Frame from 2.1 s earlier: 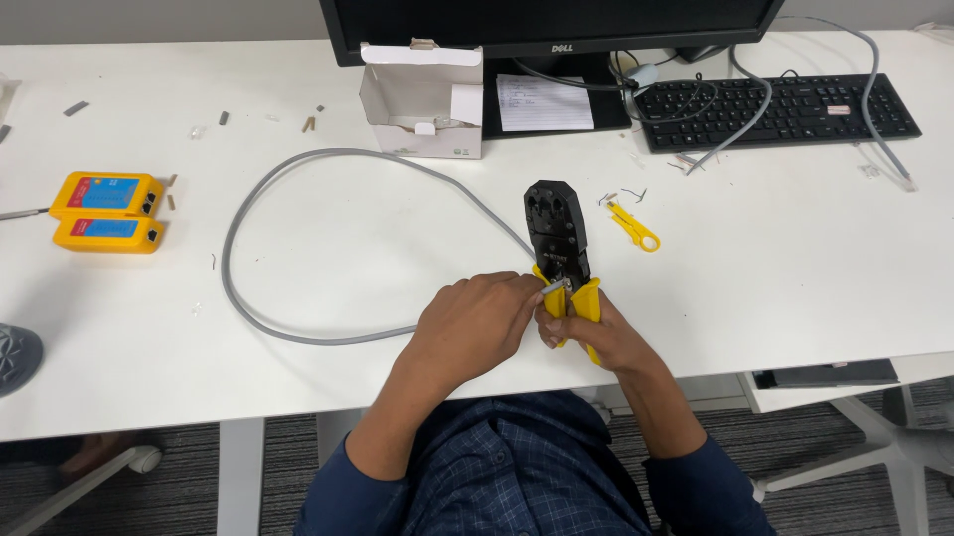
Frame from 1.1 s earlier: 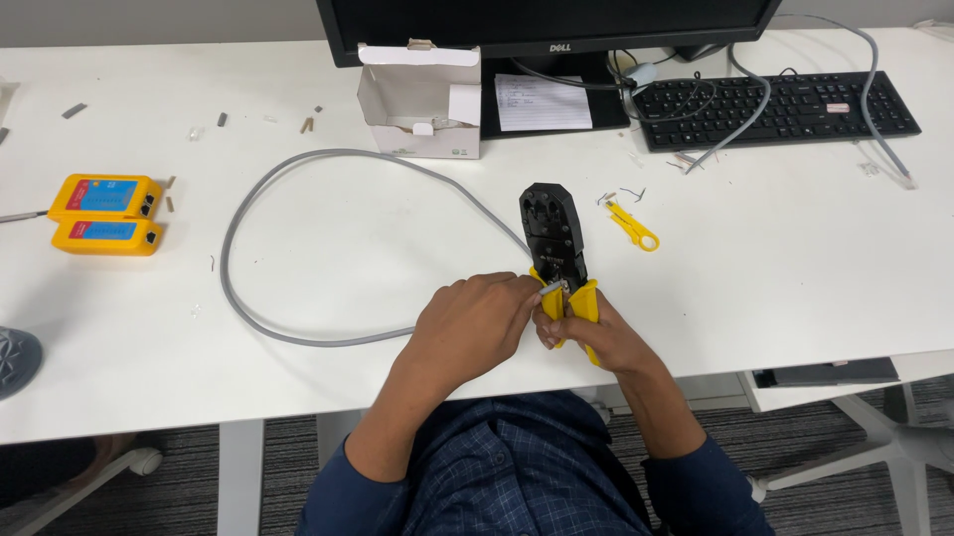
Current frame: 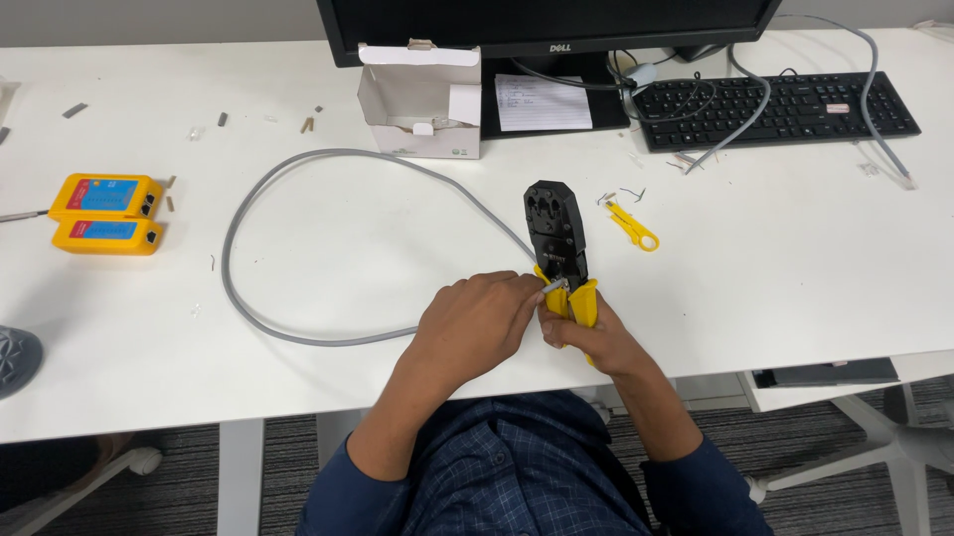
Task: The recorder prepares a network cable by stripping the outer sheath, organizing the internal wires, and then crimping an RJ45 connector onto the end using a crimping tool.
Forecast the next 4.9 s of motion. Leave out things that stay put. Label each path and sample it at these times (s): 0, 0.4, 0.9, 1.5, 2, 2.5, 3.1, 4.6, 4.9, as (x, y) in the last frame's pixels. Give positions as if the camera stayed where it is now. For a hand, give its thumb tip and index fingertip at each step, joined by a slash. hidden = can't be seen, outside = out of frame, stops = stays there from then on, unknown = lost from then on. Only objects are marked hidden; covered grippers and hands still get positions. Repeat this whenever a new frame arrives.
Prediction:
black crimping tool with yellow handles: (560, 265) (561, 262) (565, 253) (572, 246) (578, 245) (565, 256) (562, 252) (553, 258) (550, 260)
left hand: (532, 295)/(530, 300) (533, 295)/(530, 300) (531, 296)/(530, 289) (540, 285)/(537, 277) (606, 353)/(533, 284) (592, 320)/(557, 270) (517, 287)/(518, 295) (520, 299)/(527, 275) (524, 318)/(526, 283)
right hand: (550, 332)/(547, 320) (544, 316)/(542, 310) (539, 298)/(543, 310) (540, 286)/(544, 296) (543, 278)/(547, 297) (529, 289)/(530, 303) (533, 282)/(533, 303) (532, 301)/(518, 293) (530, 303)/(518, 294)

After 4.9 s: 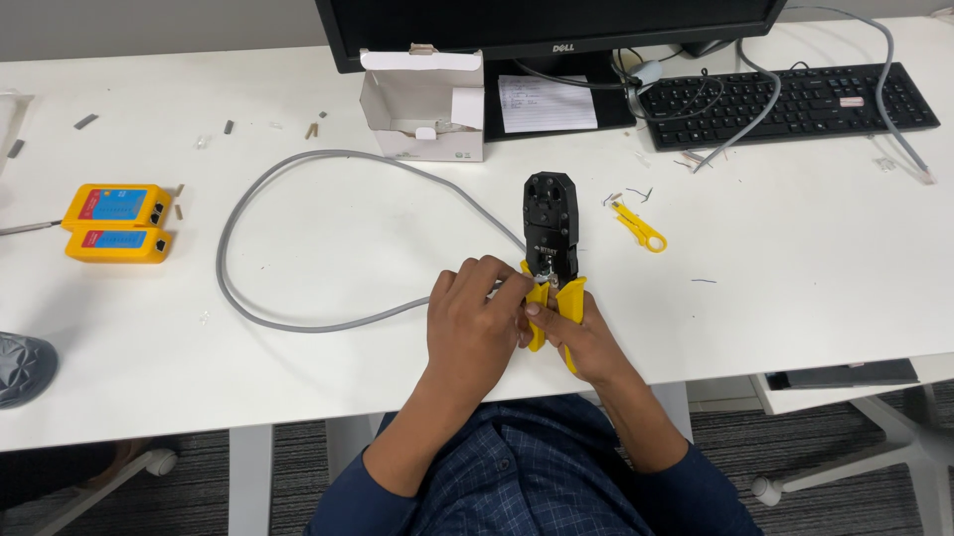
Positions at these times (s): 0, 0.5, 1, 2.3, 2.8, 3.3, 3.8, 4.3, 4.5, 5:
left hand: (525, 321)/(526, 286) (525, 318)/(524, 292) (530, 310)/(529, 295) (523, 303)/(537, 288) (516, 296)/(530, 277) (516, 304)/(524, 274) (514, 308)/(521, 267) (512, 298)/(520, 269) (511, 294)/(521, 270) (500, 287)/(507, 278)
right hand: (532, 306)/(519, 297) (528, 305)/(517, 304) (532, 310)/(523, 302) (536, 297)/(530, 302) (528, 295)/(532, 311) (527, 304)/(519, 302) (525, 305)/(514, 304) (522, 297)/(517, 309) (522, 295)/(520, 312) (544, 286)/(533, 302)

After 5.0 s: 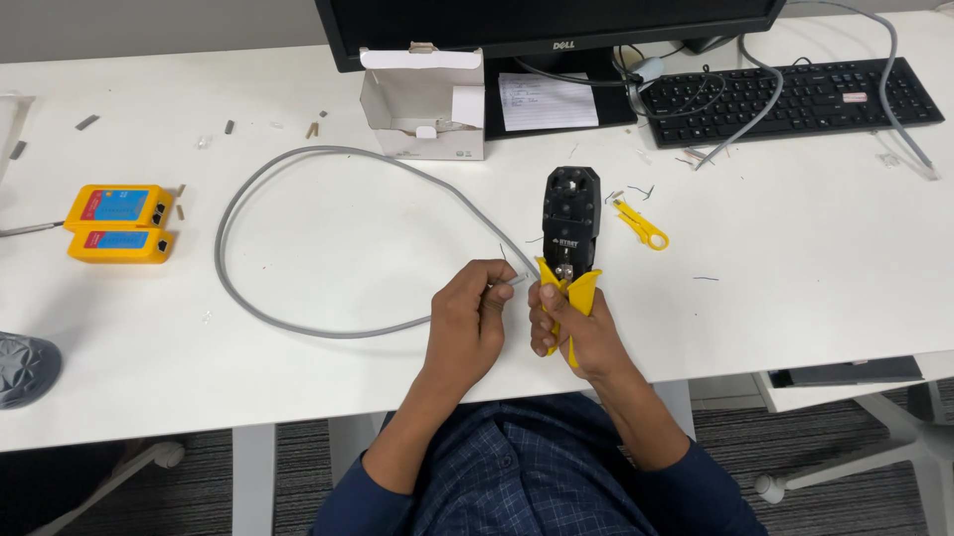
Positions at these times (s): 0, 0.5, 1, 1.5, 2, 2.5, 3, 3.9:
black crimping tool with yellow handles: (568, 258) (569, 254) (607, 242) (573, 263) stops
left hand: (502, 287)/(508, 278) (517, 301)/(523, 304) (524, 305)/(522, 300) (520, 298)/(514, 288) (519, 298)/(513, 291) (514, 295)/(509, 287) (511, 294)/(508, 289) (523, 300)/(519, 294)
right hand: (546, 285)/(535, 302) (550, 310)/(529, 269) (589, 297)/(628, 227) (557, 307)/(612, 246) (558, 304)/(607, 251) (554, 307)/(604, 253) (551, 306)/(604, 250) (531, 307)/(529, 290)

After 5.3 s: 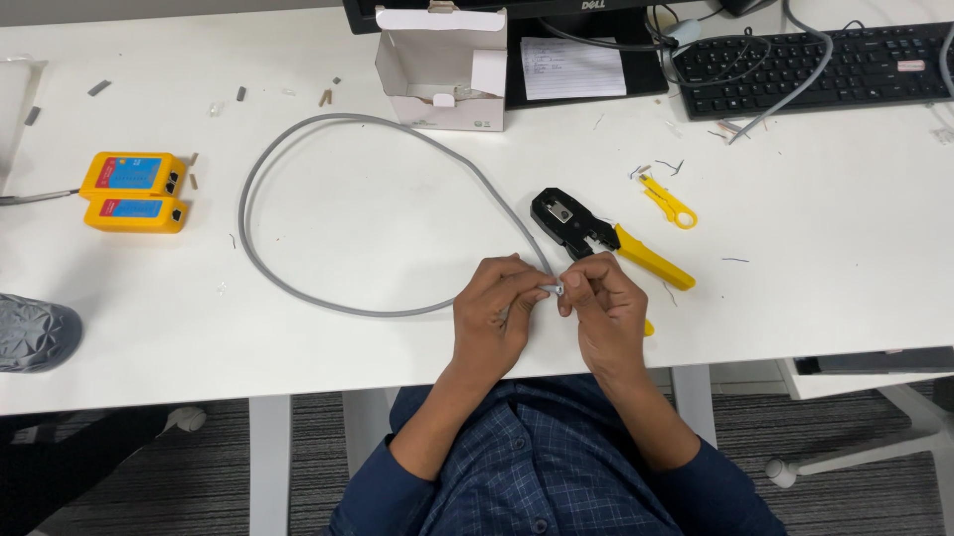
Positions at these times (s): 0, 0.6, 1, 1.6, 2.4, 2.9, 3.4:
left hand: (543, 285)/(551, 277) (539, 288)/(552, 279) (541, 291)/(553, 283) (547, 287)/(549, 275) (542, 292)/(538, 279) (534, 283)/(529, 283) (522, 283)/(528, 290)
right hand: (573, 279)/(563, 283) (565, 285)/(560, 286) (574, 281)/(564, 289) (561, 293)/(553, 278) (551, 288)/(547, 271) (537, 297)/(531, 279) (533, 294)/(537, 283)

